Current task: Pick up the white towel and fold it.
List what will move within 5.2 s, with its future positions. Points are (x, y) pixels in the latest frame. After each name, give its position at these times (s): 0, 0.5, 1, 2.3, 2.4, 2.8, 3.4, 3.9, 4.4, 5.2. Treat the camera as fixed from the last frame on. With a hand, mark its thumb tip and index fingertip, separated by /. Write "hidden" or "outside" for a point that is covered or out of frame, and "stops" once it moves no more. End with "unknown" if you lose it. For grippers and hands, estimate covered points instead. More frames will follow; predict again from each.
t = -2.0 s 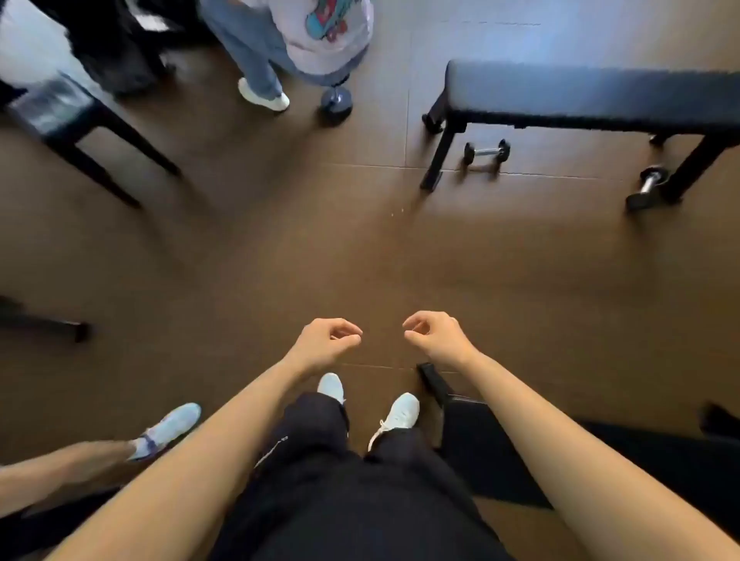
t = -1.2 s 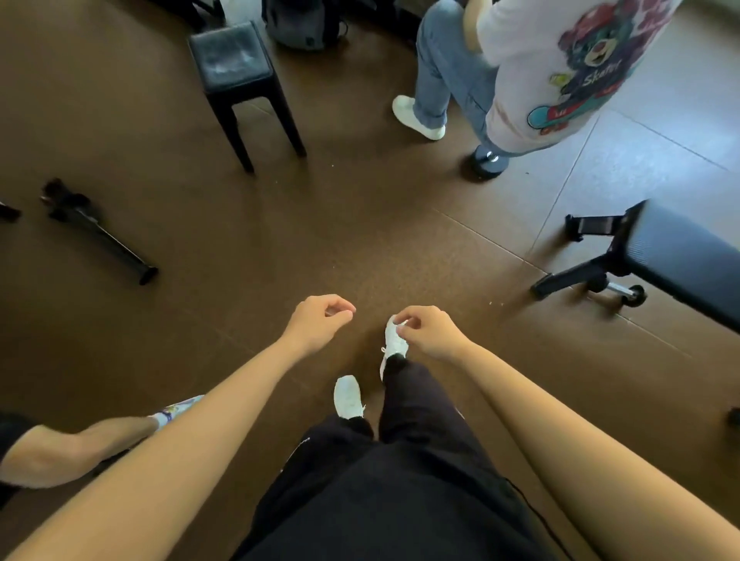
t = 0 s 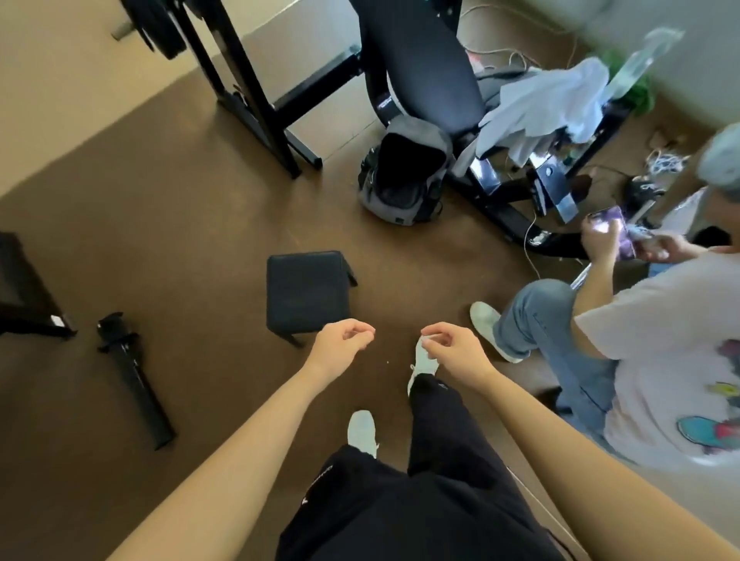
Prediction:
white towel: (538, 102) (538, 102) (538, 102) (463, 64) (444, 60) (388, 70) (386, 125) (387, 159) (372, 187) (368, 191)
left hand: (369, 333)/(373, 334) (426, 171)/(433, 171) (472, 93)/(478, 93) outside/(447, 10) outside/(419, 6) (352, 20)/(336, 45) (375, 89)/(376, 107) (378, 139)/(385, 145) (369, 164)/(367, 162) (369, 167)/(372, 166)
right hand: (425, 344)/(420, 339) (475, 182)/(470, 183) (530, 82)/(533, 78) (517, 61)/(518, 57) (503, 65)/(507, 60) (456, 71)/(468, 74) (402, 114)/(410, 126) (381, 152)/(381, 162) (378, 165)/(373, 167) (374, 173)/(374, 173)

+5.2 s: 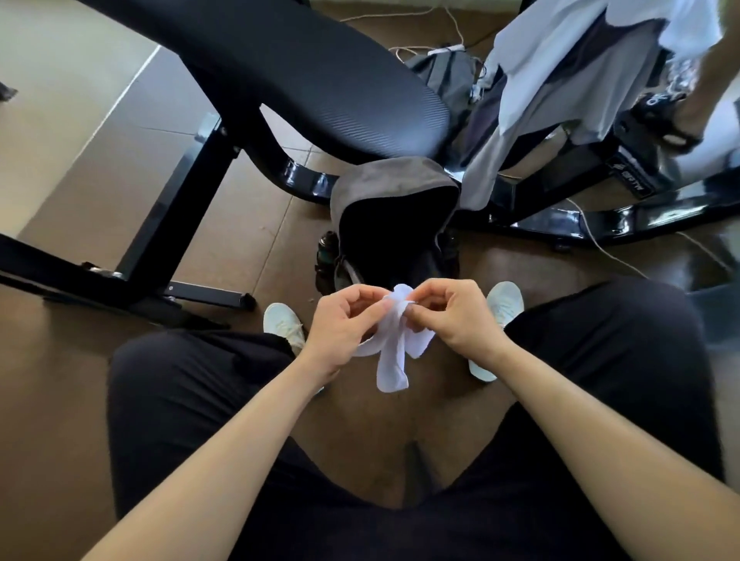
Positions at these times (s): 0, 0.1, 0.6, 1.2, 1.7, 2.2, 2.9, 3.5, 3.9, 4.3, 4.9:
white towel: (395, 335) (394, 343) (372, 345) (363, 313) (362, 327) (381, 306) (400, 331) (395, 329) (395, 325) (402, 316) (379, 326)
left hand: (387, 301)/(393, 295) (387, 303)/(396, 298) (371, 306)/(376, 299) (285, 274)/(285, 272) (274, 286)/(274, 285) (292, 287)/(293, 285) (389, 320)/(385, 320) (388, 310)/(383, 310) (361, 313)/(370, 295) (364, 314)/(361, 302) (381, 305)/(378, 295)
right hand: (405, 307)/(407, 307) (396, 311)/(402, 313) (394, 341)/(398, 339) (441, 321)/(443, 317) (449, 310)/(453, 318) (467, 270)/(462, 275) (408, 302)/(402, 299) (402, 305)/(396, 293) (402, 305)/(397, 295) (418, 287)/(413, 280) (383, 314)/(379, 295)

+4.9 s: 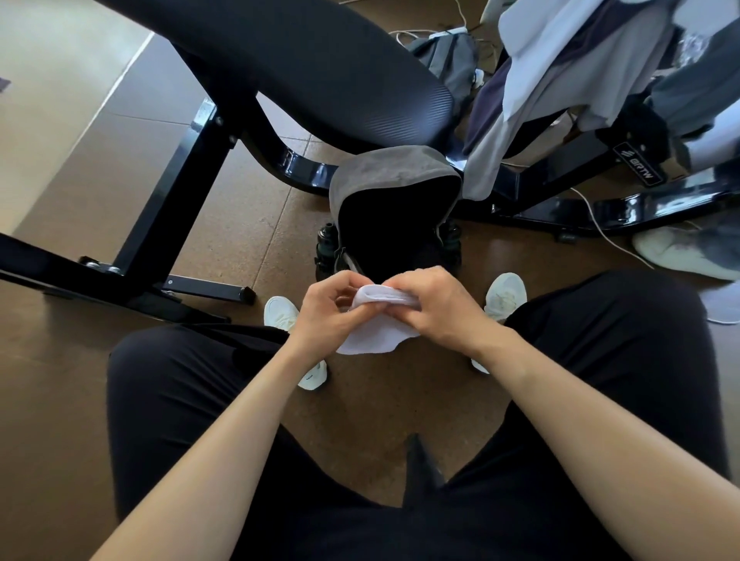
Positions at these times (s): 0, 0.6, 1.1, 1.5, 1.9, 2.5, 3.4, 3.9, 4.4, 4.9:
white towel: (378, 322) (420, 234) (403, 201) (397, 205) (394, 213) (408, 202) (407, 224) (415, 230) (408, 219) (377, 233)
left hand: (380, 301)/(377, 290) (367, 290)/(362, 287) (346, 179)/(348, 179) (379, 181)/(373, 185) (392, 178)/(389, 189) (369, 166)/(390, 196) (398, 249)/(401, 187) (400, 224)/(408, 189) (419, 217)/(406, 172) (388, 247)/(384, 203)
right hand: (383, 310)/(379, 290) (460, 153)/(463, 174) (459, 162)/(464, 174) (409, 184)/(417, 183) (389, 201)/(400, 199) (431, 186)/(421, 183) (413, 235)/(414, 191) (404, 208)/(405, 208) (414, 188)/(410, 198) (429, 213)/(433, 200)

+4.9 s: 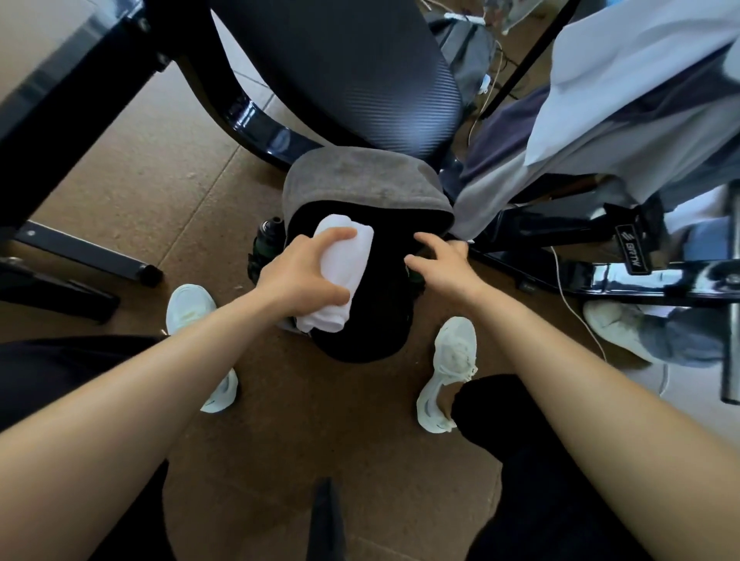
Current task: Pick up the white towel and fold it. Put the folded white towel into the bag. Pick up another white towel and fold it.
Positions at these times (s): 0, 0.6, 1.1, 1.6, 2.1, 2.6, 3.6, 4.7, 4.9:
white towel: (338, 268) (383, 246) (339, 259) hidden hidden hidden hidden hidden hidden
white towel: (619, 58) (619, 58) (619, 58) (619, 58) (619, 58) outside (714, 108) (406, 266) (372, 288)
left hand: (348, 294)/(356, 229) (355, 268)/(391, 244) (354, 263)/(351, 263) (364, 258)/(345, 259) (409, 252)/(414, 257) (573, 141)/(568, 122) (467, 210)/(443, 214) (369, 215)/(376, 210) (321, 228)/(329, 224)
right hand: (408, 254)/(415, 234) (432, 192)/(424, 178) (436, 192)/(423, 192) (430, 207)/(419, 204) (502, 188)/(501, 177) (580, 155)/(594, 127) (637, 111)/(601, 122) (436, 244)/(430, 241) (450, 251)/(446, 266)

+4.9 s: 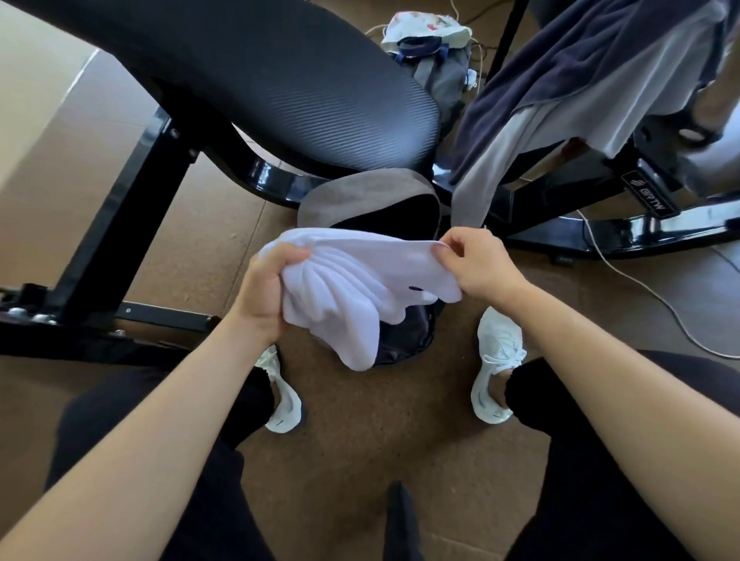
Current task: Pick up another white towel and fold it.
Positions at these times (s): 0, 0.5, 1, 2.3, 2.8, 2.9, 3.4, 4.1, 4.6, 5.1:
white towel: (353, 287) (373, 295) (388, 258) (393, 293) (403, 317) (400, 311) (385, 268) (378, 247) (388, 238) (378, 235)
left hand: (310, 251)/(325, 246) (364, 273)/(366, 258) (362, 265)/(356, 265) (380, 258)/(393, 251) (389, 276)/(410, 267) (371, 275)/(394, 275) (318, 260)/(335, 252) (296, 218)/(310, 211) (291, 195)/(304, 182) (293, 192)/(306, 189)
right hand: (436, 242)/(437, 257) (382, 278)/(379, 270) (402, 253)/(414, 249) (398, 253)/(421, 264) (413, 297)/(439, 299) (438, 320)/(455, 313) (449, 252)/(447, 217) (474, 194)/(468, 189) (493, 175)/(485, 171) (478, 200)/(470, 185)

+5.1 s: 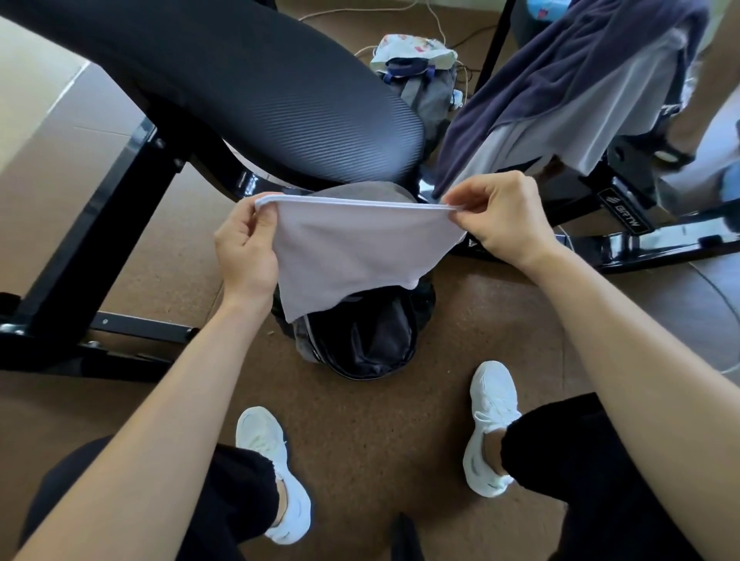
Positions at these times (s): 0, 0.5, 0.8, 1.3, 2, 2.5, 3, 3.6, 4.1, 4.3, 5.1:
white towel: (353, 245) (346, 282) (373, 279) (417, 258) (377, 261) (363, 287) (373, 272) (356, 251) (352, 260) (391, 249) (441, 225)
left hand: (270, 201)/(284, 198) (348, 228)/(362, 224) (372, 280)/(368, 263) (345, 302)/(310, 307) (310, 229)/(297, 237) (360, 245)/(354, 246) (325, 245)/(324, 222) (325, 226)/(325, 223) (328, 223)/(320, 206) (341, 263)/(342, 254) (390, 305)/(379, 300)
right hand: (455, 213)/(447, 198) (359, 262)/(355, 222) (376, 210)/(387, 228) (481, 163)/(476, 188) (434, 190)/(437, 205) (371, 255)/(371, 257) (383, 241)/(388, 239) (404, 217)/(407, 215) (375, 236)/(382, 248) (392, 207)/(384, 215) (495, 163)/(478, 165)

